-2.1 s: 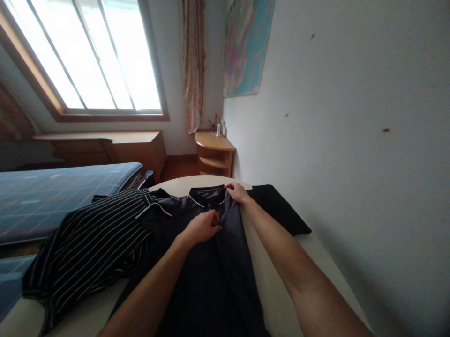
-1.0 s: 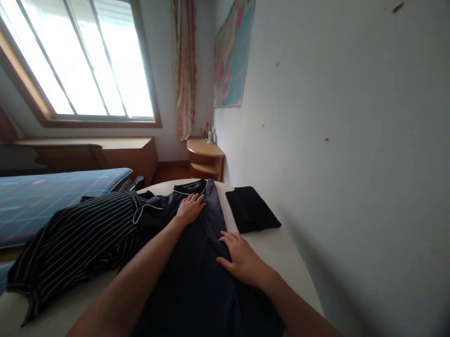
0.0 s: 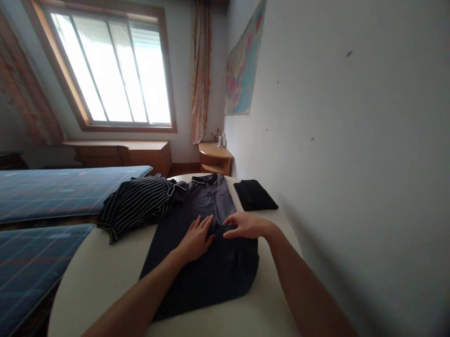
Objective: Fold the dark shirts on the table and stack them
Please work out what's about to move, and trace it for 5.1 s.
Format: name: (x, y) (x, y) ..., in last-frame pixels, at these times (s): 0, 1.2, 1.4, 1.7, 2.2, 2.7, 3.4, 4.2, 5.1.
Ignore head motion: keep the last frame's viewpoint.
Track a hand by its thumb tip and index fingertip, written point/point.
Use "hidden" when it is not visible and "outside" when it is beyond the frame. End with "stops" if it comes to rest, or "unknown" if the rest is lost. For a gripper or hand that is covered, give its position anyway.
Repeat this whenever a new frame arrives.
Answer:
dark navy polo shirt: (200, 229) (200, 234) (199, 236) (201, 236) (199, 234) (200, 235) (201, 236) (210, 247) (216, 261)
left hand: (213, 237)/(214, 217) (253, 287)/(255, 282) (258, 284)/(258, 285) (265, 294)/(264, 291) (252, 289)/(254, 285) (252, 301)/(254, 294) (241, 335)/(250, 278) (261, 335)/(274, 308) (228, 259)/(231, 251)
right hand: (223, 238)/(222, 228) (237, 217)/(240, 222) (235, 217)/(240, 221) (238, 217)/(241, 222) (239, 218)/(240, 220) (239, 217)/(240, 217) (221, 227)/(220, 216) (228, 226)/(231, 223) (221, 219)/(226, 214)

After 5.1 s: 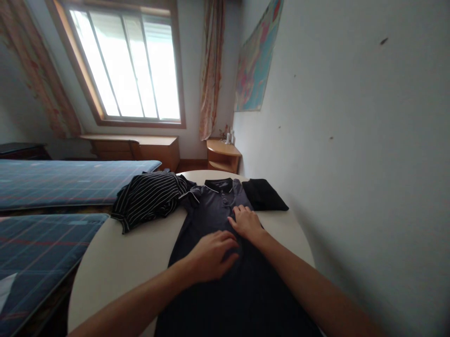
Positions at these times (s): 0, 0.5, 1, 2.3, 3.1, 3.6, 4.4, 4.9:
dark navy polo shirt: (224, 257) (219, 250) (218, 250) (214, 239) (213, 238) (211, 235) (211, 236) (213, 238)
left hand: (236, 257)/(240, 249) (192, 199)/(195, 192) (178, 186)/(178, 182) (180, 203)/(176, 191) (178, 200)/(175, 197) (178, 196)/(177, 195) (168, 199)/(170, 187) (170, 200)/(170, 189)
right hand: (229, 216)/(234, 212) (226, 210)/(227, 208) (227, 210)/(228, 208) (198, 189)/(196, 187) (199, 184)/(197, 184) (181, 186)/(187, 193) (181, 178)/(174, 173) (194, 189)/(191, 187)

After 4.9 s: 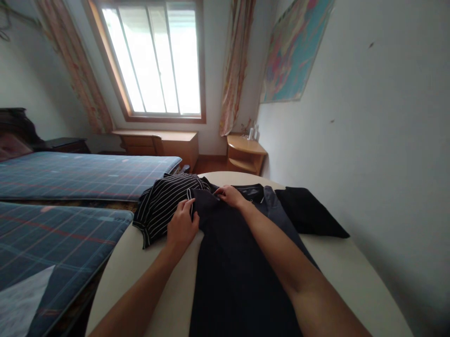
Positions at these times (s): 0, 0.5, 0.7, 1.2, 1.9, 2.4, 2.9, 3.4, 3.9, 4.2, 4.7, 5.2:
left hand: (194, 212)/(194, 199) (194, 207)/(196, 197) (196, 210)/(199, 197) (190, 200)/(187, 202) (186, 201)/(180, 196) (196, 207)/(189, 191) (221, 227)/(213, 198) (202, 233)/(204, 219) (201, 234)/(201, 217) (203, 234)/(203, 216) (202, 230)/(206, 225) (203, 228)/(208, 225)
right hand: (219, 196)/(215, 194) (218, 199)/(215, 197) (217, 197)/(216, 198) (222, 186)/(221, 186) (213, 190)/(212, 189) (215, 189)/(215, 188) (212, 211)/(219, 196) (230, 199)/(232, 194) (216, 239)/(212, 225) (220, 230)/(214, 227) (230, 230)/(220, 222) (225, 205)/(223, 205)

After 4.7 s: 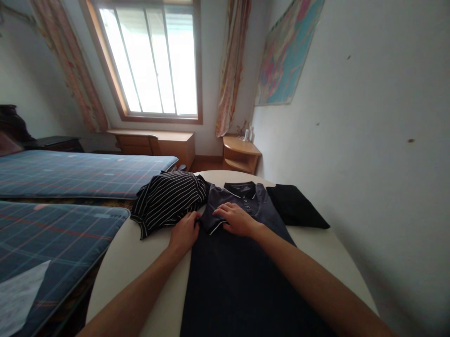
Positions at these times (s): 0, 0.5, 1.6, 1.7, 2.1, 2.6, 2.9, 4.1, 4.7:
right hand: (223, 222)/(214, 216) (218, 200)/(217, 201) (221, 184)/(220, 183) (222, 185)/(224, 181) (228, 185)/(225, 183) (224, 189)/(223, 184) (222, 187)/(221, 182) (213, 190)/(209, 186) (213, 190)/(212, 184)

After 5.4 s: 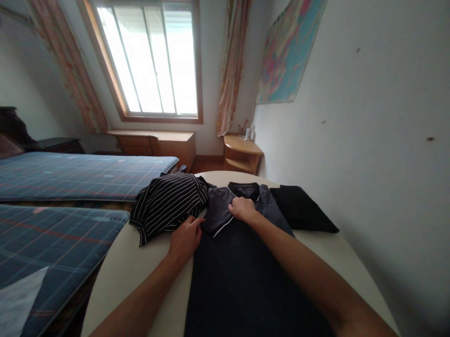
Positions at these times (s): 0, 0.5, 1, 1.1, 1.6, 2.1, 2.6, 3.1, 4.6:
dark navy polo shirt: (240, 262) (240, 259) (239, 258) (239, 258) (249, 259) (260, 258) (261, 259) (250, 246) (253, 251)
left hand: (199, 226)/(205, 221) (199, 227)/(205, 223) (203, 224)/(205, 222) (204, 225)/(208, 222) (223, 220)/(228, 214) (255, 230)/(258, 219) (252, 238)/(245, 220) (242, 216)/(241, 207) (219, 252)/(225, 247)
right hand: (230, 205)/(234, 208) (208, 210)/(209, 199) (208, 201)/(214, 190) (207, 204)/(212, 191) (224, 197)/(217, 189) (244, 202)/(239, 192) (250, 230)/(248, 216) (245, 209)/(245, 201) (238, 284)/(227, 281)

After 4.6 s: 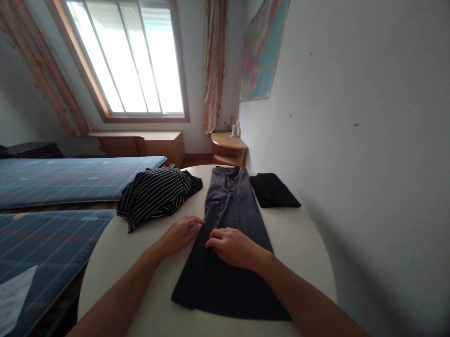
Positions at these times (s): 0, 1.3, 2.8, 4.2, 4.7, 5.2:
left hand: (200, 229)/(206, 225) (204, 233)/(211, 224) (225, 277)/(231, 279) (237, 277)/(237, 278) (231, 282)/(238, 282) (234, 295)/(250, 263)
right hand: (215, 251)/(206, 250) (205, 303)/(208, 273) (227, 225)/(220, 220) (224, 184)/(227, 186) (222, 187)/(224, 188) (219, 185)/(224, 184)

